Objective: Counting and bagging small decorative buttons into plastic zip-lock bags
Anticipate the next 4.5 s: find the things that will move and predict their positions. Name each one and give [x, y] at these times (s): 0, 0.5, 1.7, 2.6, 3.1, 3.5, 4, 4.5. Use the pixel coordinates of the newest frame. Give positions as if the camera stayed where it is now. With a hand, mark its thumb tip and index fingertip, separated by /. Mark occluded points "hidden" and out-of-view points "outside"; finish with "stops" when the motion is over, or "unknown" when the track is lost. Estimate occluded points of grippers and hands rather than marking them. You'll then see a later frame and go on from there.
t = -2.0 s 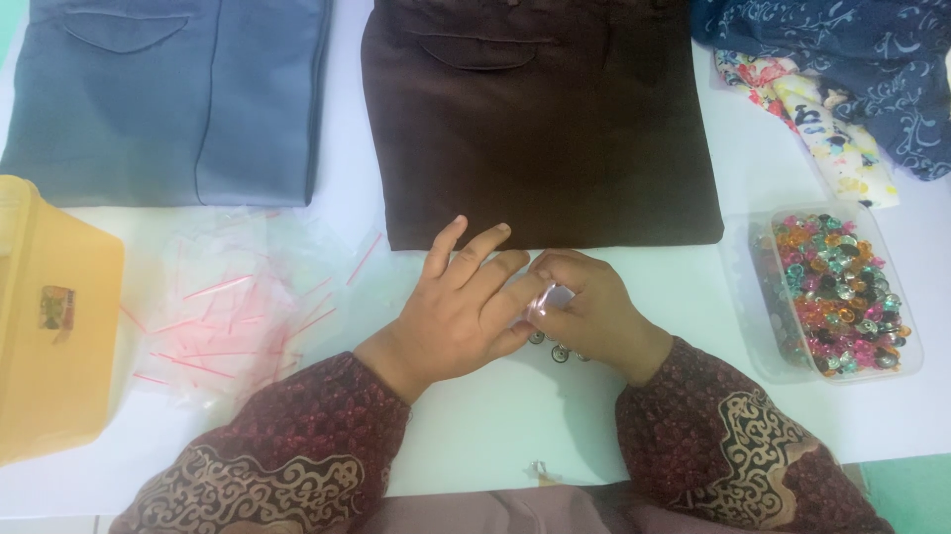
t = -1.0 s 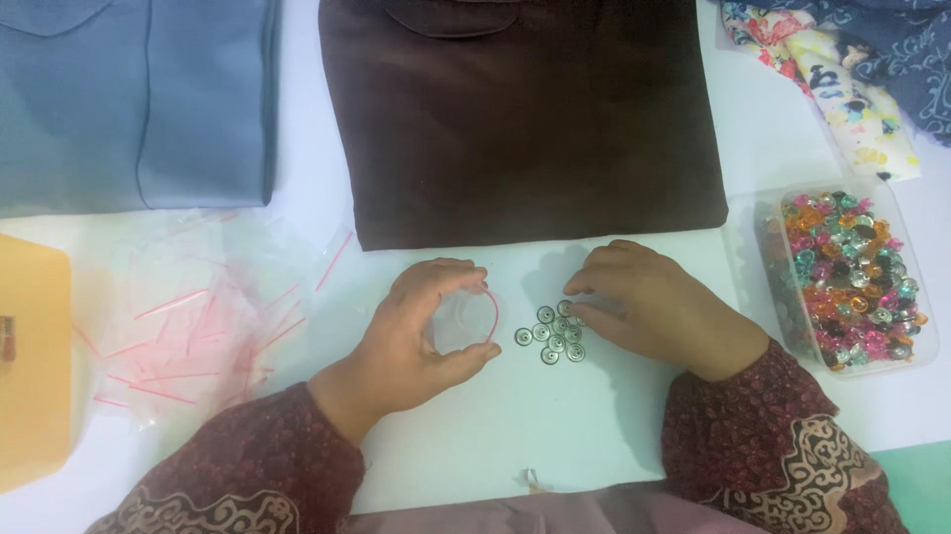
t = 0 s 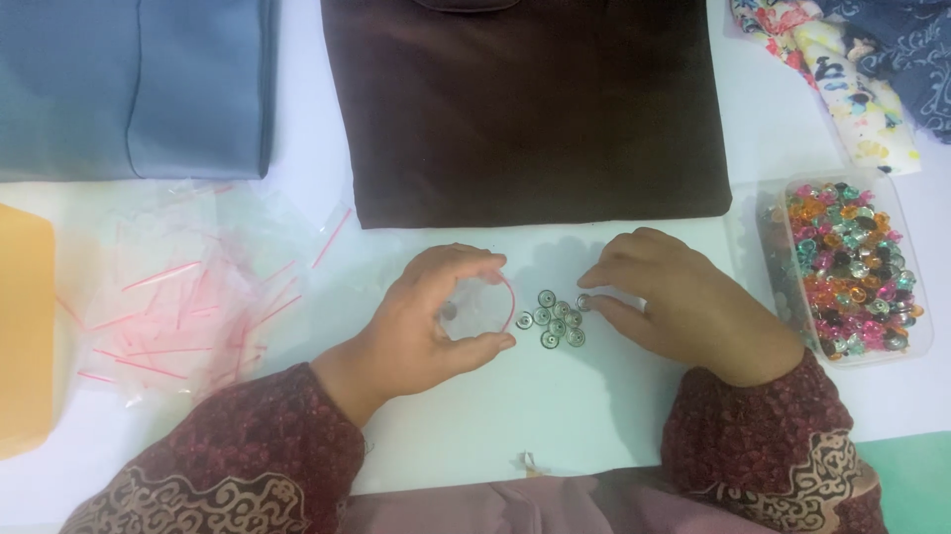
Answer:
small clear zip-lock bag with red seal: [478, 307] [476, 313] [467, 322] [460, 294] [480, 316] [500, 330] [447, 276] [494, 323]
round silver button: [560, 309] [560, 309] [560, 309] [560, 309] [546, 321] [533, 332] hidden hidden
left hand: [503, 330]/[499, 266] [498, 334]/[496, 273] [497, 340]/[490, 276] [493, 326]/[476, 244] [504, 342]/[506, 273] [523, 360]/[536, 291] [470, 315]/[447, 212] [521, 360]/[525, 275]
right hand: [594, 297]/[590, 293] [590, 299]/[601, 310] [548, 301]/[540, 286] [583, 286]/[574, 284] [562, 313]/[560, 314] [547, 340]/[542, 354] [570, 319]/[568, 322] [575, 334]/[573, 348]

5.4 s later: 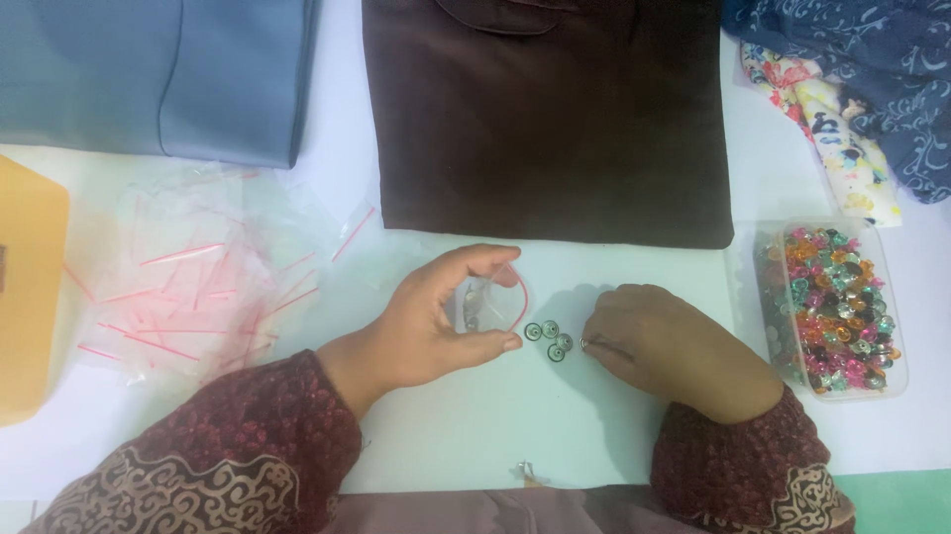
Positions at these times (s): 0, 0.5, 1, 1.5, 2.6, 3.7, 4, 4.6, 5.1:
small clear zip-lock bag with red seal: [490, 301] [523, 345] [494, 307] [512, 340] [508, 335] [505, 327] [511, 344] [489, 315] [520, 358]
round silver button: [585, 346] [561, 344] hidden hidden hidden hidden hidden hidden hidden
round silver button: [550, 329] [550, 329] [550, 329] [550, 329] [586, 355] hidden hidden hidden hidden
round silver button: [556, 353] [556, 353] [556, 353] [556, 353] [556, 353] [580, 363] hidden hidden hidden
round silver button: [532, 331] [532, 331] [532, 331] [532, 331] [532, 331] [532, 331] [532, 331] [543, 338] [555, 346]
left hand: [514, 344]/[511, 256] [537, 378]/[554, 305] [512, 349]/[513, 262] [529, 370]/[544, 299] [531, 380]/[537, 296] [525, 355]/[533, 284] [528, 372]/[547, 306] [509, 343]/[515, 271] [543, 394]/[558, 323]
right hand: [591, 341]/[599, 346] [570, 343]/[571, 343] [566, 344]/[569, 345] [579, 359]/[579, 356] [588, 365]/[596, 355] [582, 361]/[583, 362] [579, 346]/[575, 334] [530, 343]/[532, 345] [567, 366]/[557, 362]

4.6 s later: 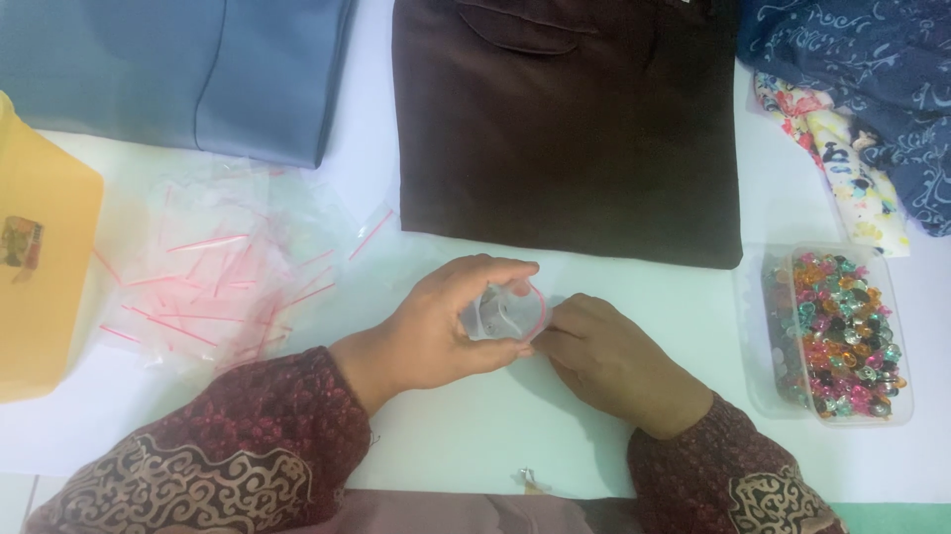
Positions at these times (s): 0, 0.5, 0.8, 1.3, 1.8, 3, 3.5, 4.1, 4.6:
small clear zip-lock bag with red seal: [505, 313] [533, 358] [512, 313] [521, 322] [535, 265] [516, 269] [523, 270] [545, 293] [543, 302]
left hand: [523, 342]/[533, 271] [554, 395]/[573, 324] [534, 352]/[528, 275] [546, 364]/[533, 284] [522, 312]/[526, 271] [518, 311]/[528, 274] [512, 296]/[522, 272] [524, 311]/[530, 289] [528, 311]/[538, 291]
right hand: [542, 345]/[543, 348] [580, 367]/[570, 362] [567, 371]/[578, 347] [539, 338]/[537, 313] [555, 283]/[560, 279] [540, 308]/[554, 271] [543, 313]/[554, 281] [543, 301]/[546, 277] [539, 314]/[541, 291]

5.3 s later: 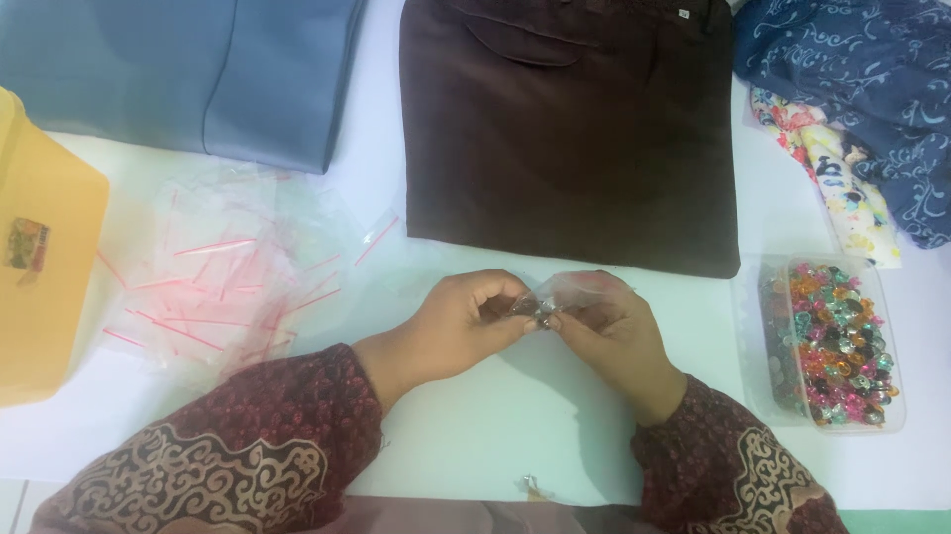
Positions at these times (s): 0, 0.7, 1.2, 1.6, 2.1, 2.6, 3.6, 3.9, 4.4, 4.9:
small clear zip-lock bag with red seal: [556, 303] [557, 302] [561, 300] [555, 299] [550, 304] [545, 311] [535, 324] [535, 326] [535, 321] [535, 316]
left hand: [528, 323]/[531, 310] [527, 318]/[533, 307] [520, 318]/[528, 306] [531, 324]/[531, 312] [538, 333]/[529, 316] [528, 308]/[531, 306] [527, 317]/[543, 302] [530, 305]/[544, 302] [522, 299]/[538, 298] [523, 309]/[528, 263]
right hand: [550, 315]/[550, 293] [549, 322]/[552, 299] [539, 319]/[539, 298] [543, 334]/[542, 303] [551, 322]/[549, 304] [538, 319]/[538, 310] [567, 311]/[559, 305] [576, 310]/[564, 307] [585, 304]/[561, 311] [551, 318]/[546, 314]

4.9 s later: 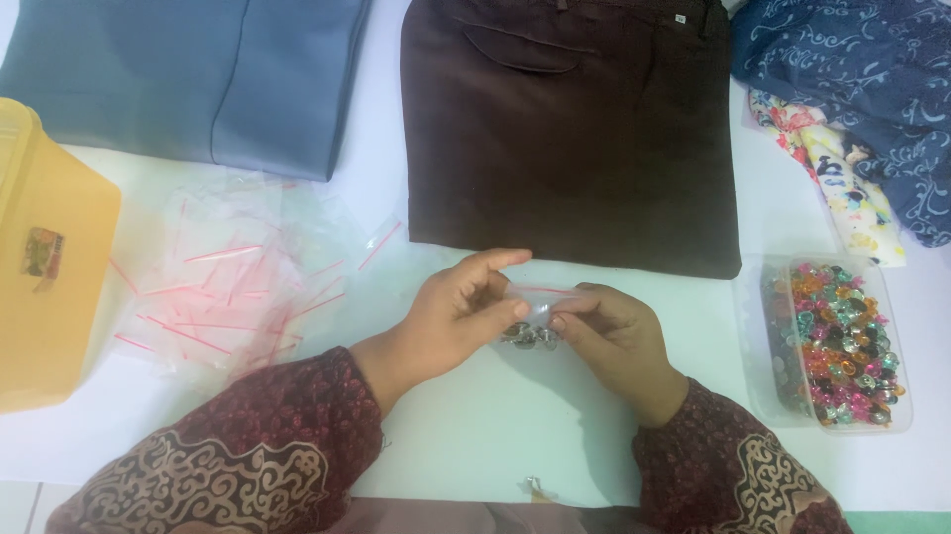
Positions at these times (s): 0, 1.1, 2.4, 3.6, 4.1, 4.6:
small clear zip-lock bag with red seal: [535, 314] [529, 329] [533, 313] [535, 313] [419, 365] outside
left hand: [523, 307]/[527, 263] [500, 306]/[519, 298] [510, 299]/[517, 294] [501, 317]/[508, 316] [330, 421]/[346, 408] outside
right hand: [551, 317]/[546, 313] [557, 321]/[556, 307] [578, 303]/[569, 298] [556, 321]/[561, 304] [440, 350]/[437, 344] outside

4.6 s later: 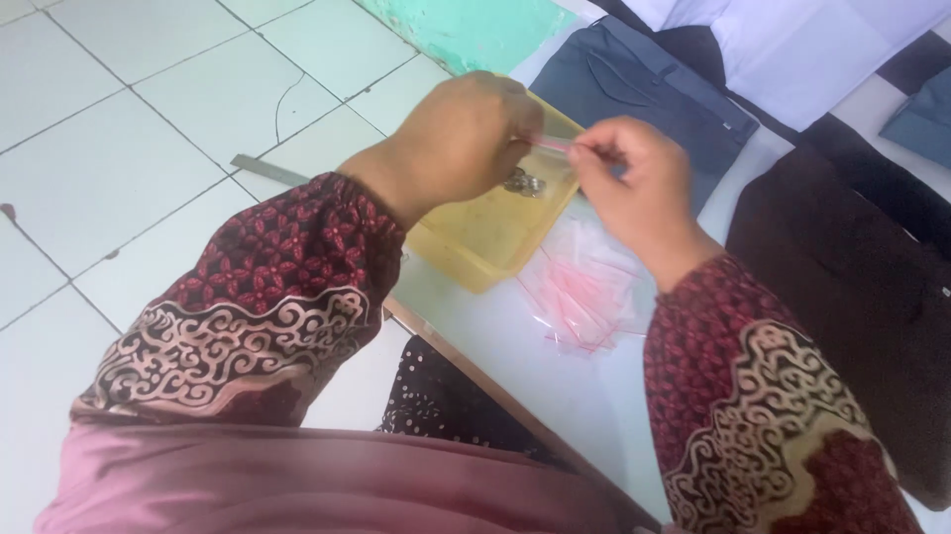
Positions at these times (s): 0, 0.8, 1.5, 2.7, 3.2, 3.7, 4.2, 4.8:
small clear zip-lock bag with red seal: [535, 165] [474, 244] [474, 244] [474, 244] [474, 244] hidden hidden hidden
left hand: [520, 142]/[522, 146] [548, 422]/[567, 399] outside outside/[740, 518] [741, 425]/[726, 408] [686, 392]/[684, 364] [719, 418]/[737, 382] outside
right hand: [575, 152]/[575, 153] [631, 280]/[625, 280] [760, 478]/[762, 482] [792, 428]/[800, 416] [706, 416]/[709, 389] [715, 415]/[710, 387] [737, 441]/[738, 427] outside

